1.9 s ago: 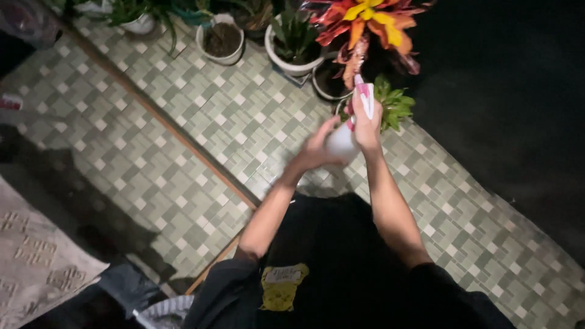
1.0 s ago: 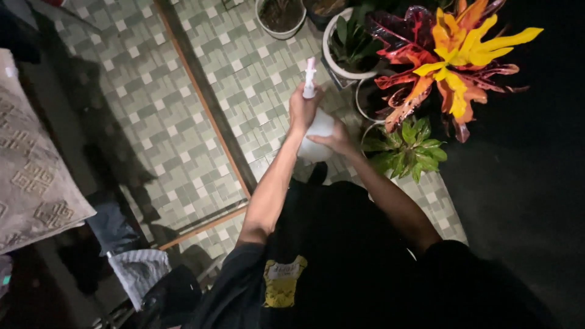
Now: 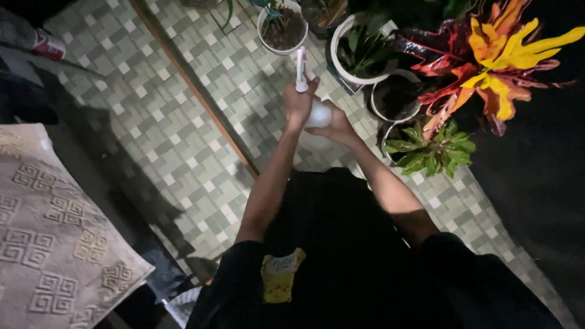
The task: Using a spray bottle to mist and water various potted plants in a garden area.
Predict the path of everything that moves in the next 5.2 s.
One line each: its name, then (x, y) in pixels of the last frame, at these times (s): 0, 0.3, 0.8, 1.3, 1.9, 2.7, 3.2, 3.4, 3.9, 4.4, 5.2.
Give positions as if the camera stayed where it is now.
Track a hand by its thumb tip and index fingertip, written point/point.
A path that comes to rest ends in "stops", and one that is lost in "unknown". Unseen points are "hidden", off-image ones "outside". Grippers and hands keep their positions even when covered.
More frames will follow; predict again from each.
white spray bottle with pink trigger: (314, 108) (302, 106) (300, 108) (295, 109) (297, 112) (281, 109) (270, 110) (268, 107) (237, 93) (200, 85) (187, 43)
left hand: (317, 80)/(312, 84) (307, 68)/(296, 76) (304, 65)/(292, 73) (293, 66)/(284, 76) (300, 71)/(289, 77) (277, 64)/(267, 77) (266, 68)/(254, 78) (262, 64)/(252, 74) (215, 51)/(208, 52) (172, 44)/(155, 47) (146, 2)/(145, 7)
right hand: (307, 130)/(315, 106) (295, 126)/(306, 106) (294, 128)/(307, 111) (290, 129)/(302, 110) (291, 133)/(303, 111) (277, 133)/(287, 107) (272, 135)/(278, 108) (269, 131)/(276, 104) (247, 121)/(250, 77) (217, 84)/(220, 73) (212, 30)/(196, 50)

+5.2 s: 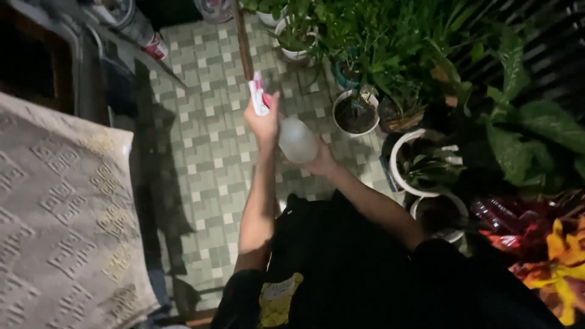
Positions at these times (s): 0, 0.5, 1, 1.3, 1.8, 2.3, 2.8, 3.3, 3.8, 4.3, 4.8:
white spray bottle with pink trigger: (289, 132) (291, 139) (292, 118) (292, 110) (300, 106) (314, 107) (330, 105) (349, 108) (339, 101) (278, 94) (265, 87)
left hand: (274, 95)/(271, 97) (289, 103)/(277, 105) (292, 79)/(279, 80) (292, 71)/(282, 62) (303, 63)/(293, 68) (321, 66)/(310, 70) (340, 61)/(327, 64) (364, 68)/(350, 55) (354, 59)/(336, 53) (282, 52)/(272, 50) (265, 43)/(256, 44)
right hand: (314, 129)/(291, 135) (314, 134)/(304, 142) (311, 111)/(301, 118) (311, 112)/(295, 112) (319, 111)/(301, 111) (331, 115)/(313, 112) (345, 113)/(329, 112) (367, 114)/(346, 113) (351, 110)/(334, 108) (294, 106)/(281, 101) (278, 98)/(269, 96)

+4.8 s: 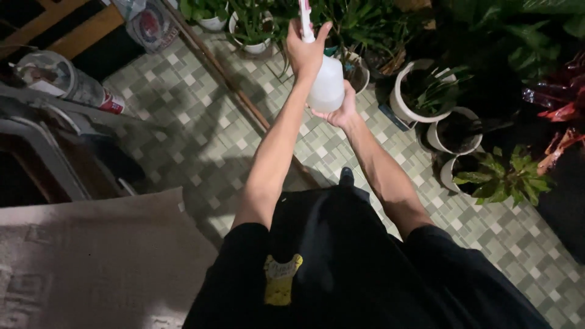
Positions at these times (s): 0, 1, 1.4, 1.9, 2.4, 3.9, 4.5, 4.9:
white spray bottle with pink trigger: (324, 75) (351, 91) (356, 98) (308, 93) (264, 99) (249, 88) (259, 84) (304, 70)
left hand: (327, 26)/(310, 33) (367, 45)/(351, 47) (377, 56)/(358, 52) (308, 50)/(293, 52) (247, 57)/(235, 62) (230, 49)/(212, 52) (241, 37)/(232, 44) (308, 22)/(290, 20)
right hand: (336, 81)/(316, 85) (362, 100)/(343, 99) (365, 107)/(346, 107) (323, 99)/(305, 102) (283, 101)/(265, 110) (265, 80)/(246, 89) (280, 81)/(261, 88) (321, 75)/(301, 78)

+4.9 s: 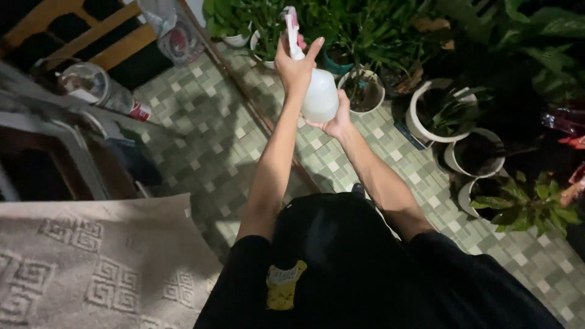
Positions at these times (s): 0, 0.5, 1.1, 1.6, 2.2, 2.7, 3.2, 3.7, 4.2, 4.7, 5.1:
white spray bottle with pink trigger: (314, 86) (328, 86) (330, 108) (321, 125) (306, 128) (299, 128) (285, 126) (296, 135) (319, 139) (329, 138) (337, 141)
left hand: (317, 41)/(301, 39) (336, 43)/(316, 36) (331, 67)/(319, 71) (315, 87)/(302, 90) (300, 92)/(286, 95) (286, 95)/(274, 97) (269, 93)/(259, 98) (283, 100)/(272, 106) (313, 106)/(298, 110) (329, 104)/(315, 105) (333, 104)/(323, 107)
right hand: (331, 91)/(313, 94) (344, 90)/(323, 92) (346, 113)/(327, 116) (337, 128)/(320, 133) (322, 129)/(306, 137) (316, 127)/(300, 137) (304, 123)/(287, 134) (315, 134)/(298, 145) (337, 142)/(321, 152) (347, 143)/(329, 150) (355, 145)/(337, 152)

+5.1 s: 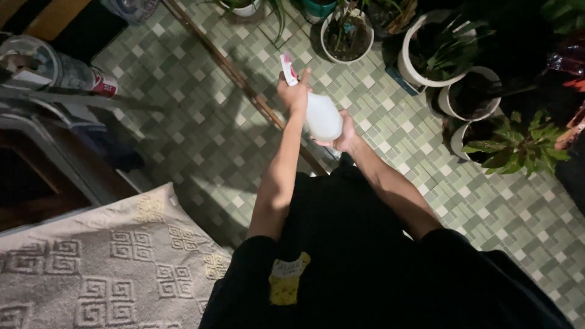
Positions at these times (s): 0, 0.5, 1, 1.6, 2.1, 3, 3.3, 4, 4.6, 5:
white spray bottle with pink trigger: (316, 109) (309, 107) (332, 90) (342, 109) (330, 109) (349, 102) (351, 100) (346, 110) (351, 107) (357, 104)
left hand: (307, 68)/(297, 72) (305, 69)/(291, 74) (347, 117)/(324, 89) (346, 137)/(334, 110) (334, 134)/(322, 107) (348, 130)/(339, 101) (351, 128)/(341, 94) (345, 137)/(339, 107) (348, 135)/(341, 104) (353, 134)/(346, 106)
right hand: (336, 111)/(318, 119) (326, 111)/(312, 119) (351, 100)/(341, 104) (341, 70)/(348, 66) (325, 62)/(333, 64) (352, 57)/(359, 57) (359, 55)/(364, 50) (356, 72)/(359, 73) (359, 68)/(367, 66) (368, 61)/(377, 55)

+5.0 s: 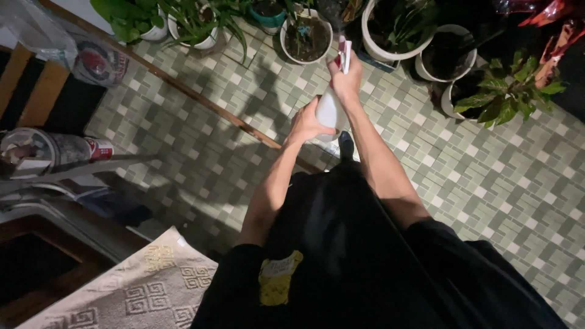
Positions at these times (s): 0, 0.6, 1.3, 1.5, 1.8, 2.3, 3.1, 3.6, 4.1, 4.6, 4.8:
white spray bottle with pink trigger: (330, 104) (305, 113) (307, 111) (328, 96) (358, 76) (327, 97) (328, 104) (381, 116) (414, 132) (372, 112) (348, 113)
left hand: (336, 133)/(321, 108) (320, 136)/(296, 109) (321, 136)/(297, 109) (339, 124)/(320, 94) (366, 107)/(350, 74) (321, 123)/(324, 85) (318, 132)/(326, 95) (358, 139)/(378, 105) (389, 152)/(415, 118) (359, 134)/(370, 106) (340, 135)/(343, 108)
right hand: (327, 61)/(335, 53) (287, 78)/(294, 76) (292, 73)/(294, 69) (318, 55)/(324, 53) (351, 38)/(359, 33) (337, 53)/(344, 53) (348, 58)/(354, 63) (419, 85)/(418, 91) (461, 100)/(463, 107) (401, 79)/(401, 87) (365, 74)/(369, 82)

